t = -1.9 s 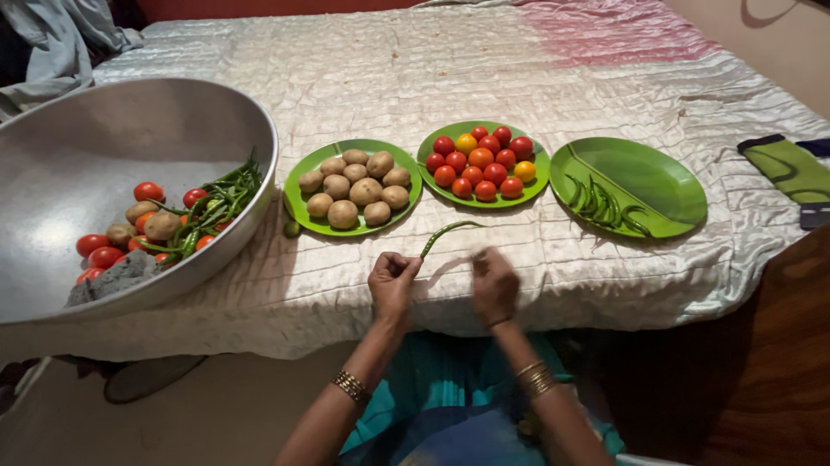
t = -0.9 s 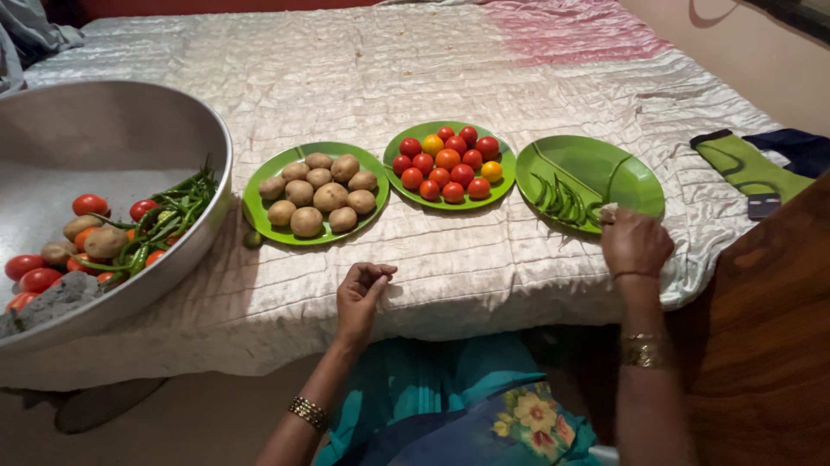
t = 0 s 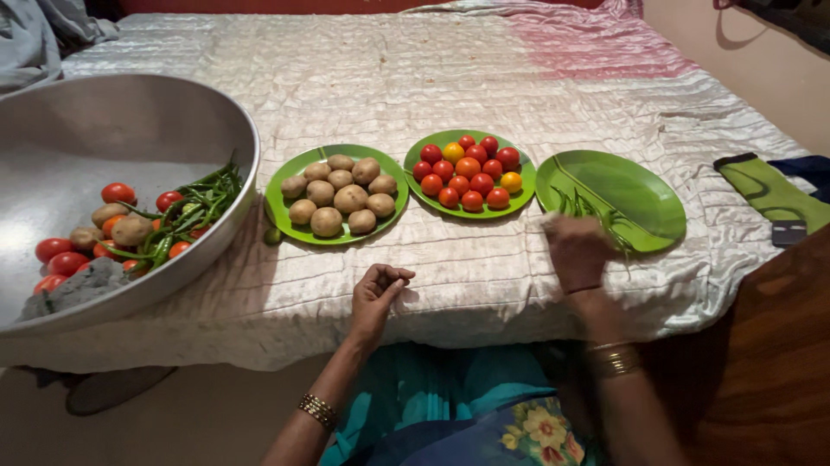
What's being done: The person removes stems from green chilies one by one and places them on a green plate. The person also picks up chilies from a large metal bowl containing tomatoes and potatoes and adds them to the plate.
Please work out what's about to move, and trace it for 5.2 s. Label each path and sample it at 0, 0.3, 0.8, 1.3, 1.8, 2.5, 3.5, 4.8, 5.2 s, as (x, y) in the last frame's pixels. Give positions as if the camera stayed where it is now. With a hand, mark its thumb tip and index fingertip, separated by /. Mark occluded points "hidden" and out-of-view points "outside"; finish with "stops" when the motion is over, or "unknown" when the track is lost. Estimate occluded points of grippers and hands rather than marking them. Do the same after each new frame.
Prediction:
green chili: hidden hidden hidden hidden hidden hidden hidden (172, 133) (330, 82)
small white cloth: (549, 223) (439, 237) stops
left hand: (402, 282)/(399, 277) (405, 285)/(404, 281) (222, 198)/(218, 193) (217, 210)/(198, 173) (236, 219)/(232, 188) (203, 145)/(207, 145) (243, 215)/(231, 184) (178, 143)/(186, 147) (330, 128)/(330, 105)
right hand: (548, 227)/(553, 233) (438, 238)/(447, 241) (436, 232)/(449, 239) (435, 234)/(450, 240) (435, 238)/(445, 235) (435, 234)/(448, 236) (435, 231)/(448, 236) stops

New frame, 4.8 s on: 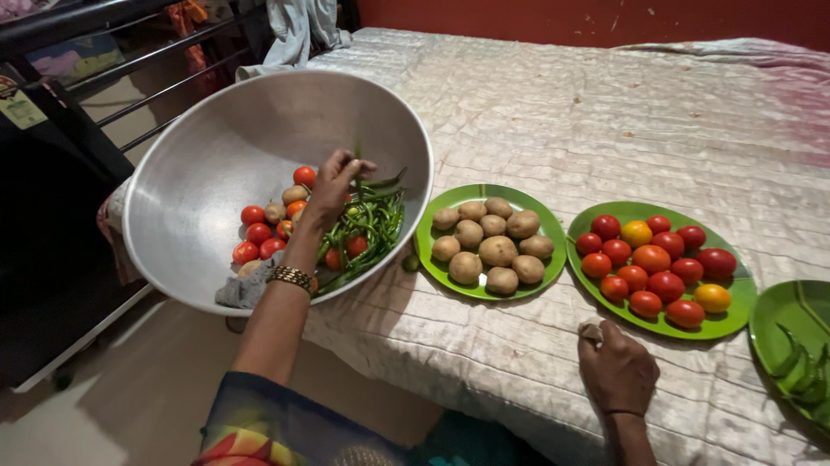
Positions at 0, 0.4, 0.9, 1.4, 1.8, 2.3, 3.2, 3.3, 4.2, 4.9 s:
green chili: (357, 150) (525, 143) (603, 336) (573, 353) (578, 355) (572, 355) (593, 352) (596, 353) (626, 365) (590, 355)
small white cloth: (590, 333) (592, 332) (646, 331) (592, 341) (589, 339) (590, 345) (616, 358) (618, 357) (589, 342) (612, 354)
left hand: (359, 161)/(363, 164) (506, 193)/(515, 167) (586, 343)/(579, 334) (572, 364)/(569, 350) (579, 369)/(577, 347) (581, 364)/(578, 346) stops
right hand: (587, 328)/(599, 339) (592, 326)/(603, 342) (626, 333)/(654, 323) (592, 357)/(603, 325) (593, 359)/(596, 336) (594, 377)/(592, 342) (604, 379)/(621, 344) (608, 378)/(623, 345) (584, 382)/(588, 348) (599, 383)/(612, 346)

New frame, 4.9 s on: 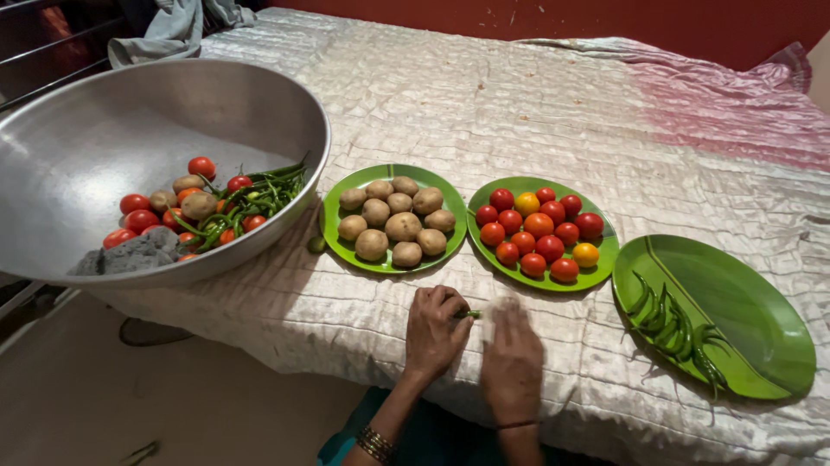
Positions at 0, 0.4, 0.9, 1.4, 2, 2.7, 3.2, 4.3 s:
green chili: (477, 315) (480, 314) (511, 319) (507, 320) (487, 314) (492, 318) (617, 274) (643, 310)
small white cloth: (498, 313) (501, 312) (479, 313) (478, 303) (515, 321) (549, 328) (570, 327) (531, 322)
left hand: (469, 321)/(463, 311) (468, 321)/(463, 311) (468, 323)/(465, 311) (468, 322)/(465, 306) (469, 319)/(463, 313) (469, 321)/(462, 317) (593, 265)/(583, 272) (279, 219)/(277, 212)
right hand: (489, 340)/(498, 305) (492, 338)/(505, 304) (483, 343)/(485, 306) (469, 341)/(474, 305) (524, 338)/(523, 309) (552, 348)/(554, 317) (550, 346)/(561, 327) (539, 339)/(538, 318)

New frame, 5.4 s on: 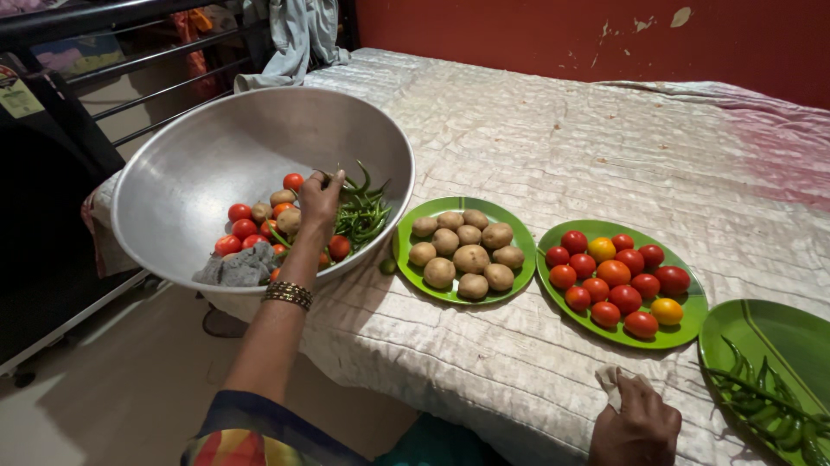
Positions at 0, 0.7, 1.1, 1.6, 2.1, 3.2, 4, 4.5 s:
green chili: hidden hidden hidden hidden hidden (333, 181) (531, 293) (559, 365)
small white cloth: (608, 382) (606, 380) (605, 380) (604, 378) (606, 379) (608, 380) (603, 380) (627, 381)
left hand: (343, 172)/(342, 185) (354, 190)/(346, 184) (358, 212)/(362, 196) (373, 255)/(378, 243) (365, 250)/(374, 242) (342, 181)/(350, 189) (535, 317)/(539, 307) (530, 377)/(529, 354)
right hand: (616, 393)/(618, 375) (613, 392)/(616, 372) (611, 391)/(612, 374) (611, 394)/(613, 372) (608, 382)/(614, 374) (613, 391)/(616, 375) (615, 395)/(612, 375) (610, 387)/(633, 368)

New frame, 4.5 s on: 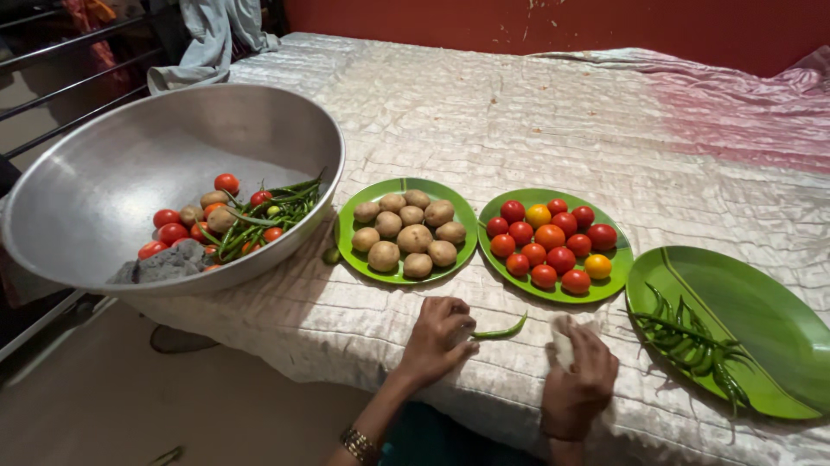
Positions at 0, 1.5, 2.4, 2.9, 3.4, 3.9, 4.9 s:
green chili: (501, 333) (470, 342) (512, 357) (464, 345) (474, 329) (483, 313) hidden
small white cloth: (562, 338) (493, 336) (493, 341) (496, 324) (492, 336) (565, 341) (472, 341)
left hand: (475, 349)/(472, 327) (469, 345)/(468, 339) (467, 344)/(466, 337) (461, 344)/(459, 336) (468, 345)/(465, 341) (450, 317)/(454, 312) (466, 344)/(466, 337)
right hand: (548, 347)/(565, 325) (474, 361)/(485, 326) (471, 371)/(476, 336) (467, 350)/(473, 320) (486, 361)/(479, 344) (567, 343)/(571, 330) (471, 357)/(473, 334)

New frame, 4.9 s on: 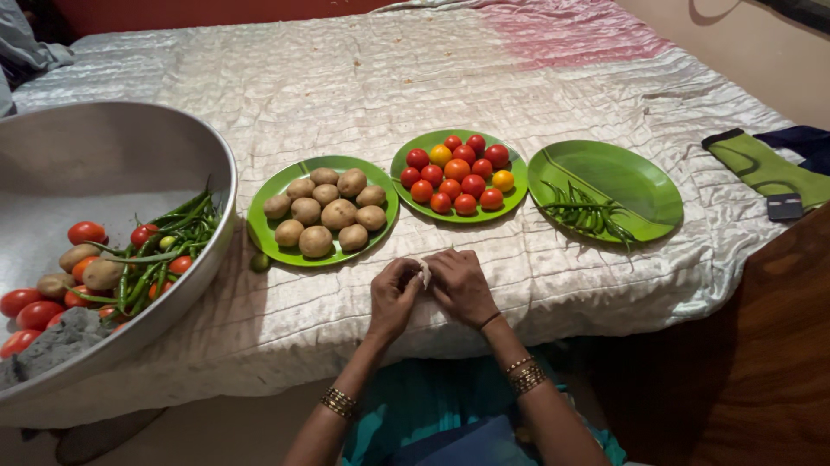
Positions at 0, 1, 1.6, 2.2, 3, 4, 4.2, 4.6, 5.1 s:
green chili: hidden hidden (392, 240) (413, 243) (418, 248) (427, 263) (417, 244) (430, 263) (421, 271)
small white cloth: (425, 271) (421, 269) (463, 247) (457, 245) (461, 252) (446, 262) (463, 256) (453, 251) (434, 257)
left hand: (420, 275)/(419, 270) (415, 276)/(414, 271) (384, 257)/(380, 256) (388, 258)/(386, 259) (402, 263)/(398, 262) (412, 270)/(408, 270) (407, 265)/(402, 264) (416, 274)/(412, 273) (414, 274)/(411, 272)
right hand: (429, 284)/(425, 264) (427, 279)/(417, 258) (450, 260)/(466, 240) (458, 253)/(457, 249) (454, 252)/(457, 237) (443, 266)/(443, 241) (461, 254)/(461, 223) (446, 253)/(444, 239) (434, 257)/(430, 245)

